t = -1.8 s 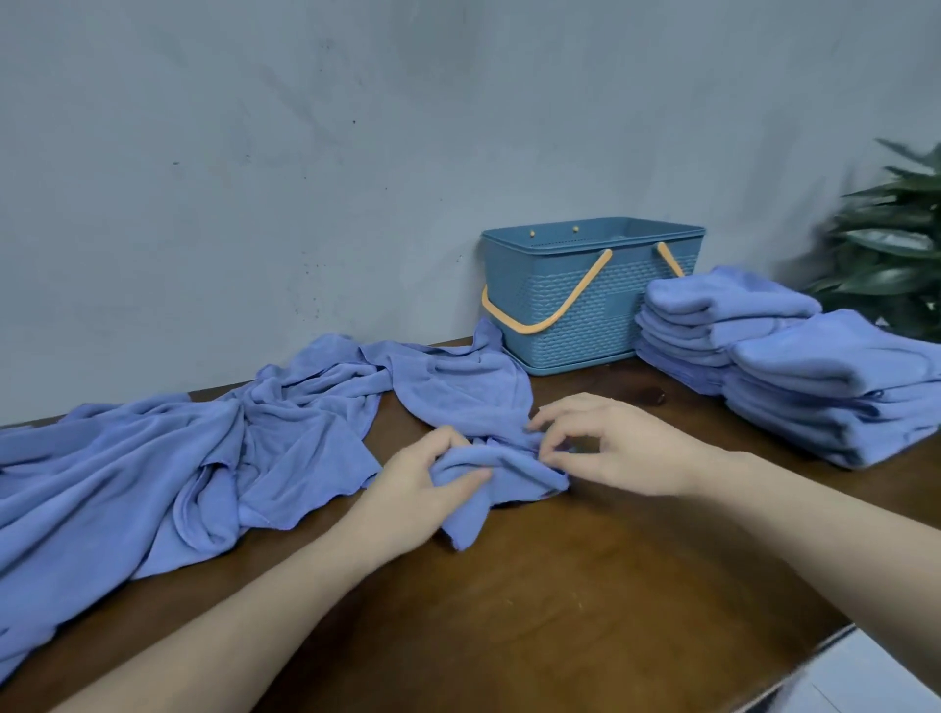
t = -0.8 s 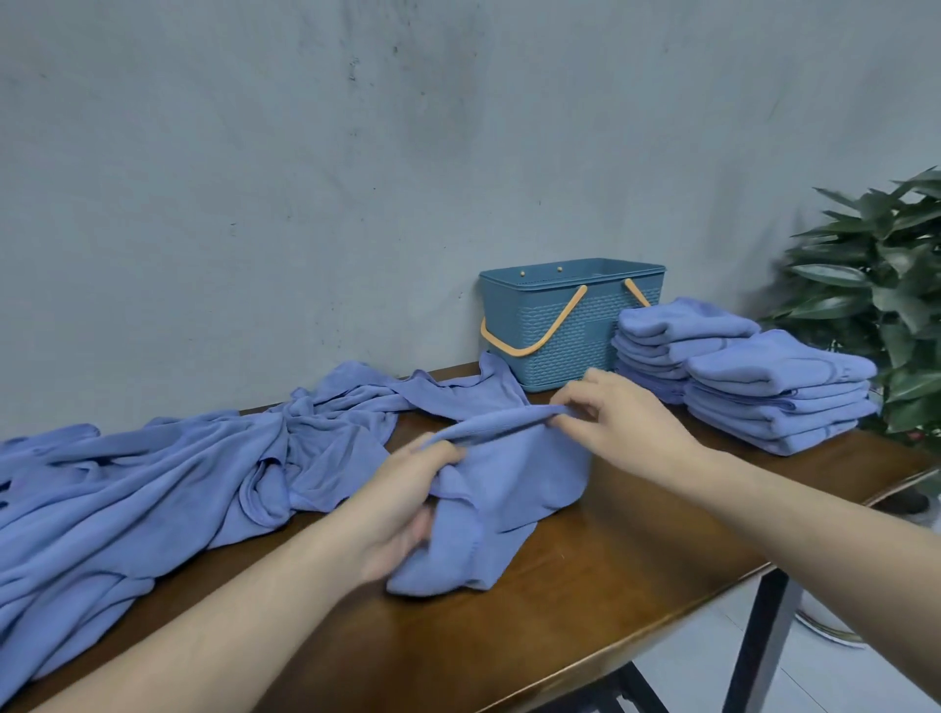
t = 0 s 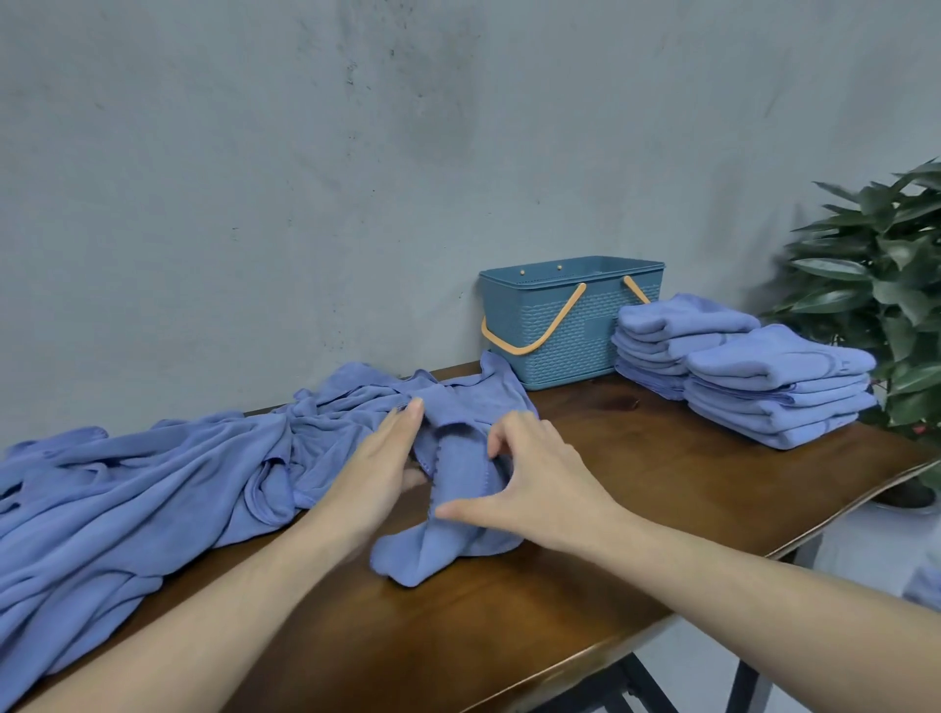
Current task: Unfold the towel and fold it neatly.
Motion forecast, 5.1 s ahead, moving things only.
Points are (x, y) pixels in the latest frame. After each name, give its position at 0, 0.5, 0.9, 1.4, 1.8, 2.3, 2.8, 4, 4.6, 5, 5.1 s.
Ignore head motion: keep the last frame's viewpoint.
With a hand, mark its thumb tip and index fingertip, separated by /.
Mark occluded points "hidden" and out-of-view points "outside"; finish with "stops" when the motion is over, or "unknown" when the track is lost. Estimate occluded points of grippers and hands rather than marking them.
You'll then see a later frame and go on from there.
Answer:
blue towel with printed lettering: (463, 463) (473, 430) (478, 461) (479, 486) (477, 468) (480, 455) (485, 476) (495, 514) (495, 496) (522, 501) (522, 494)
left hand: (430, 392)/(455, 414) (412, 417)/(413, 419) (419, 432)/(410, 430) (393, 439)/(411, 449) (389, 414)/(401, 422) (390, 384)/(388, 398) (451, 451)/(440, 466) (436, 441)/(423, 430) (419, 441)/(409, 446) (444, 452)/(435, 456) (445, 431)/(435, 437)
right hand: (444, 507)/(494, 460) (512, 409)/(530, 405) (508, 461)/(524, 417) (567, 436)/(558, 444) (534, 430)/(538, 426) (543, 391)/(541, 381) (506, 493)/(506, 418) (529, 423)/(537, 427) (511, 413)/(529, 423) (569, 409)/(578, 425) (572, 403)/(586, 418)

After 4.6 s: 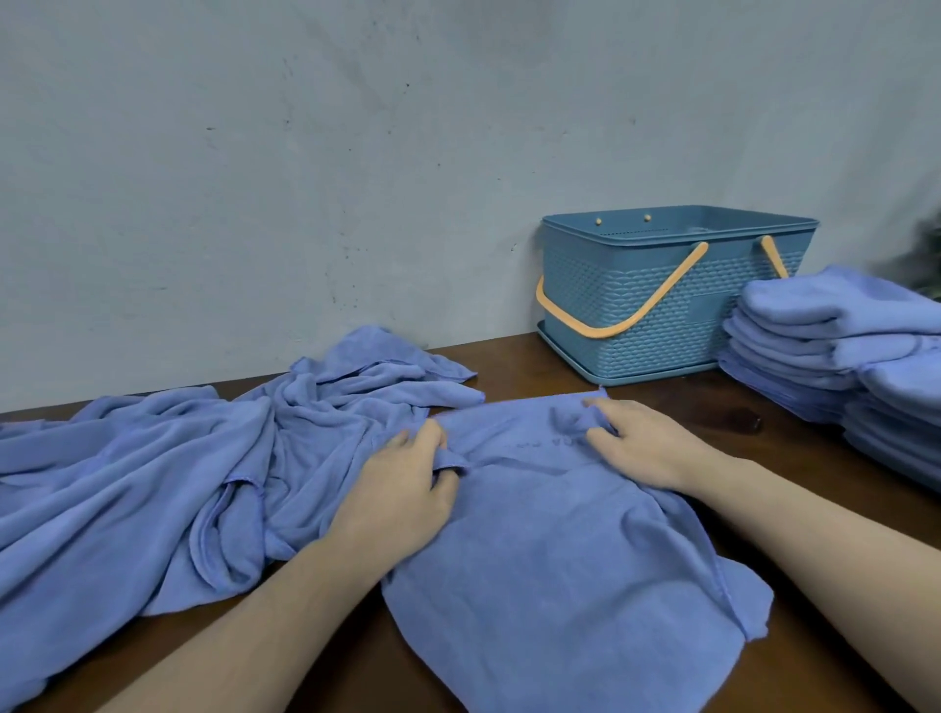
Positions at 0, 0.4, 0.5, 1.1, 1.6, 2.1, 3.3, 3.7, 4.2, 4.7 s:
blue towel with printed lettering: (559, 551) (601, 566) (601, 556) (575, 562) (602, 583) (622, 588) (627, 601) (618, 600) (652, 670) (662, 711)
left hand: (453, 458)/(440, 467) (490, 483)/(478, 489) (494, 452)/(480, 461) (461, 420)/(449, 394) (496, 545)/(428, 642) (546, 666)/(524, 687) (605, 648)/(579, 656) (516, 584)/(494, 620) outside/(371, 640) outside
right hand: (588, 428)/(610, 441) (672, 428)/(682, 452) (682, 423)/(694, 442) (662, 413)/(681, 396) (807, 509)/(852, 573) (773, 583)/(776, 606) (797, 660)/outside (784, 641)/outside (917, 668)/outside outside

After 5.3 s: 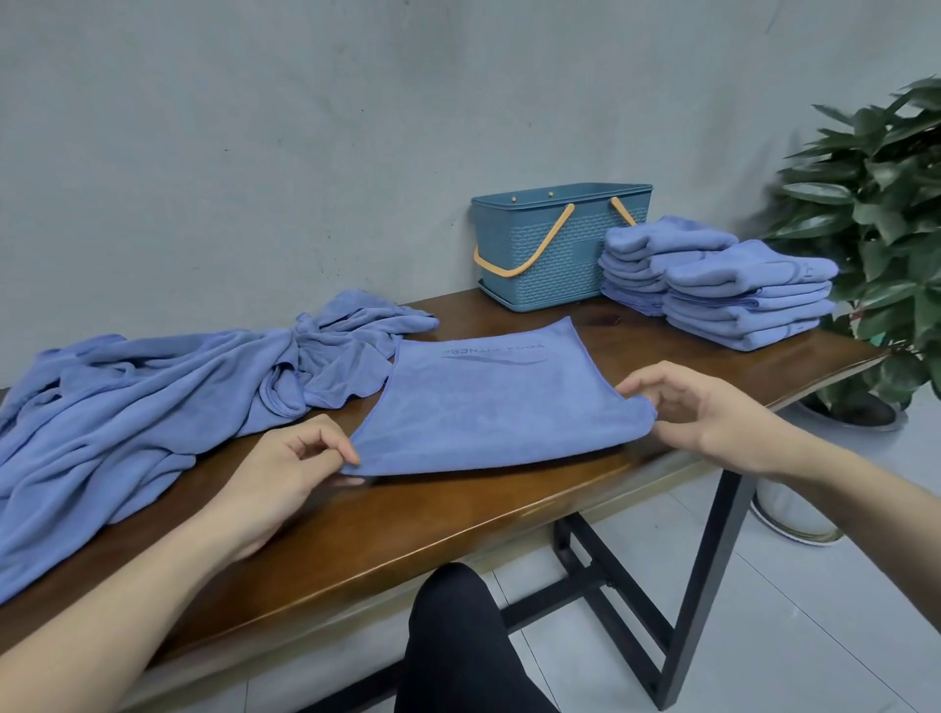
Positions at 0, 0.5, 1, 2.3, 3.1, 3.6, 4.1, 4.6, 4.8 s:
left hand: (348, 456)/(353, 469) (356, 488)/(382, 470) (364, 433)/(374, 418) (405, 360)/(423, 351) (405, 411)/(384, 424) (370, 402)/(364, 425) (410, 441)/(424, 402) (380, 422)/(403, 408) (403, 439)/(417, 419)
right hand: (656, 435)/(619, 400) (626, 486)/(604, 462) (650, 382)/(637, 378) (586, 350)/(561, 331) (604, 385)/(638, 409) (609, 404)/(637, 410) (607, 424)/(595, 392) (627, 407)/(600, 398) (622, 416)/(594, 395)

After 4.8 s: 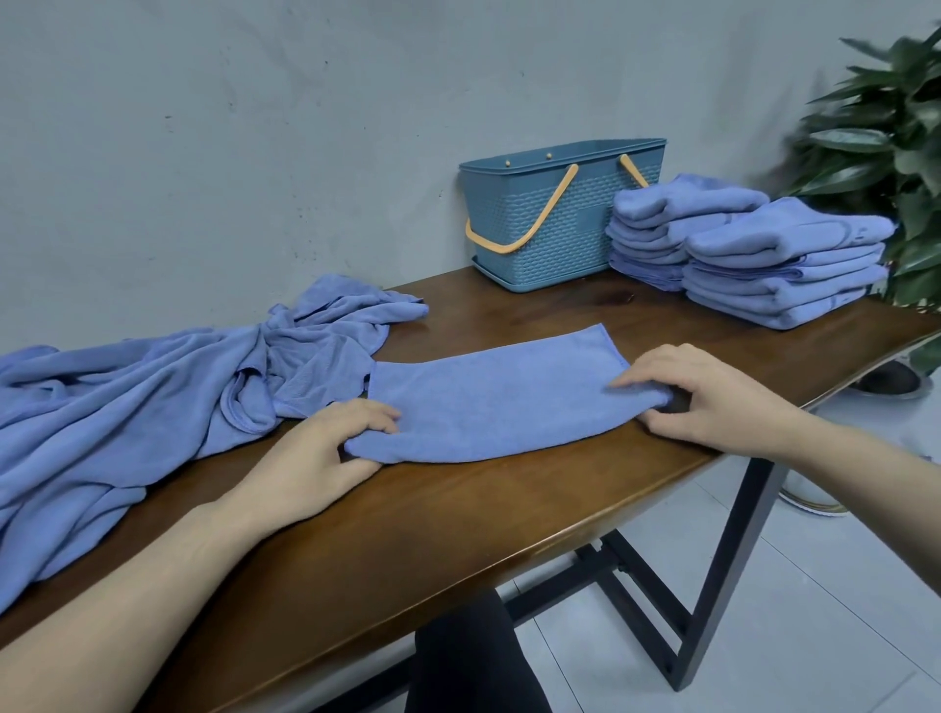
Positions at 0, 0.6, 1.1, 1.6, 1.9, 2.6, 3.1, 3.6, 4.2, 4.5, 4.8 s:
blue towel with printed lettering: (503, 400) (495, 410) (508, 411) (500, 413) (471, 403) (406, 419) (413, 417) (429, 416) (567, 307) (712, 240) (806, 162)
left hand: (389, 456)/(403, 432) (323, 449)/(393, 440) (512, 366)/(520, 328) (540, 390)/(561, 341) (480, 373)/(473, 377) (384, 376)/(397, 405) (406, 404)/(389, 348) (410, 390)/(465, 365) (498, 333)/(501, 315) (599, 266)/(597, 254) (693, 206)/(685, 205)
right hand: (646, 415)/(612, 392) (652, 369)/(623, 370) (576, 362)/(579, 298) (550, 375)/(550, 307) (546, 357)/(531, 360) (453, 374)/(472, 364) (462, 402)/(473, 342) (461, 382)/(446, 327) (580, 260)/(574, 260) (704, 210)/(697, 205) (798, 162)/(797, 177)

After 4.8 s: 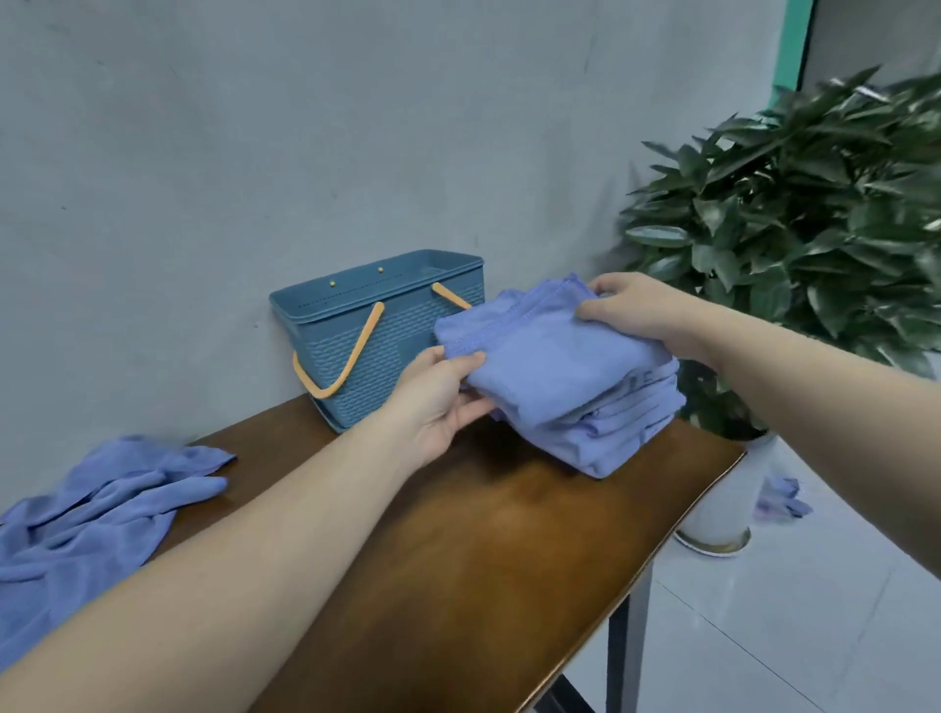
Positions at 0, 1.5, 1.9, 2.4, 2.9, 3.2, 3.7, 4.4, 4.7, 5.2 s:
blue towel with printed lettering: (551, 350) (444, 375) stops
blue towel: (59, 581) (59, 581) (63, 595) (143, 580) (209, 642) (224, 635) (288, 590) (316, 559) (303, 572) (334, 584)
crumpled blue towel: (132, 482) (132, 482) (132, 482) (132, 482) (132, 482) (132, 482) (132, 482) (143, 494) (82, 514) (7, 551)
left hand: (480, 364)/(479, 355) (152, 614)/(156, 572) (68, 622)/(69, 619) (75, 577)/(80, 602) (78, 608)/(72, 618) (127, 582)/(129, 564) (136, 576)/(125, 579) (177, 511)/(198, 532) (128, 541)/(169, 556) (139, 581)/(151, 533)
right hand: (574, 313)/(580, 323) (223, 565)/(212, 550) (81, 636)/(82, 569) (147, 542)/(162, 560) (168, 572)/(192, 551) (121, 581)/(147, 565) (204, 540)/(197, 504) (263, 474)/(254, 447) (179, 582)/(205, 535) (195, 534)/(214, 516)

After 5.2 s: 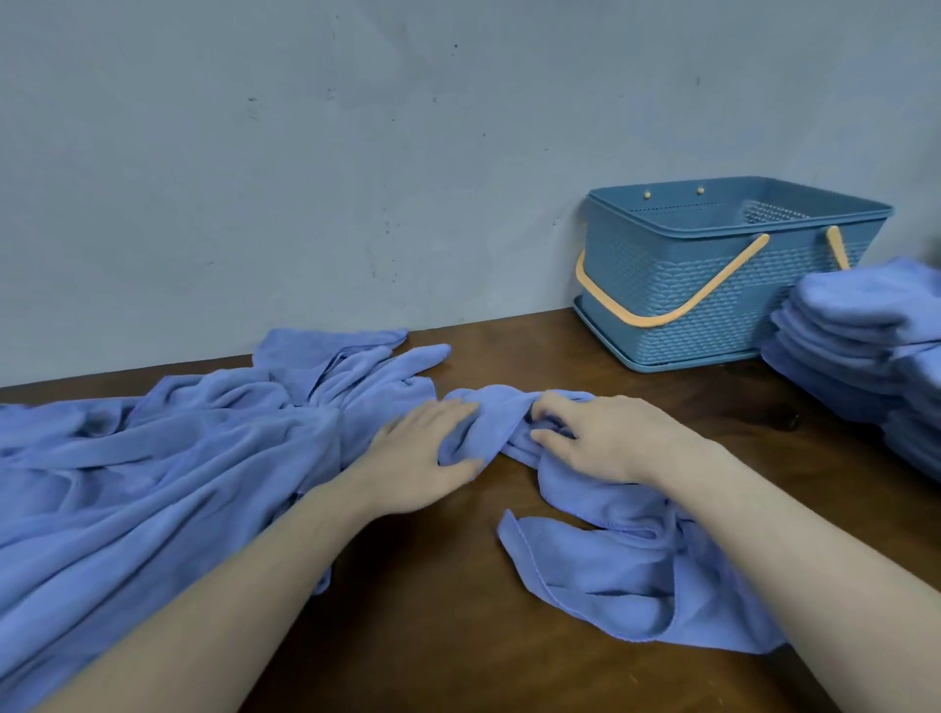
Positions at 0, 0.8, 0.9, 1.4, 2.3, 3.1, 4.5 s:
blue towel: (617, 522) (630, 487) (629, 490) (623, 490) (607, 455) (591, 481) (550, 450)
left hand: (482, 455)/(474, 410) (485, 397)/(484, 408) (469, 380)/(481, 395) (521, 384)/(509, 399) (470, 332)/(458, 307) (602, 537)/(591, 512) (495, 394)/(482, 411)
right hand: (533, 431)/(535, 416) (594, 320)/(596, 334) (588, 348)/(596, 357) (536, 349)/(540, 355) (545, 340)/(542, 311) (669, 547)/(642, 499) (622, 413)/(612, 414)

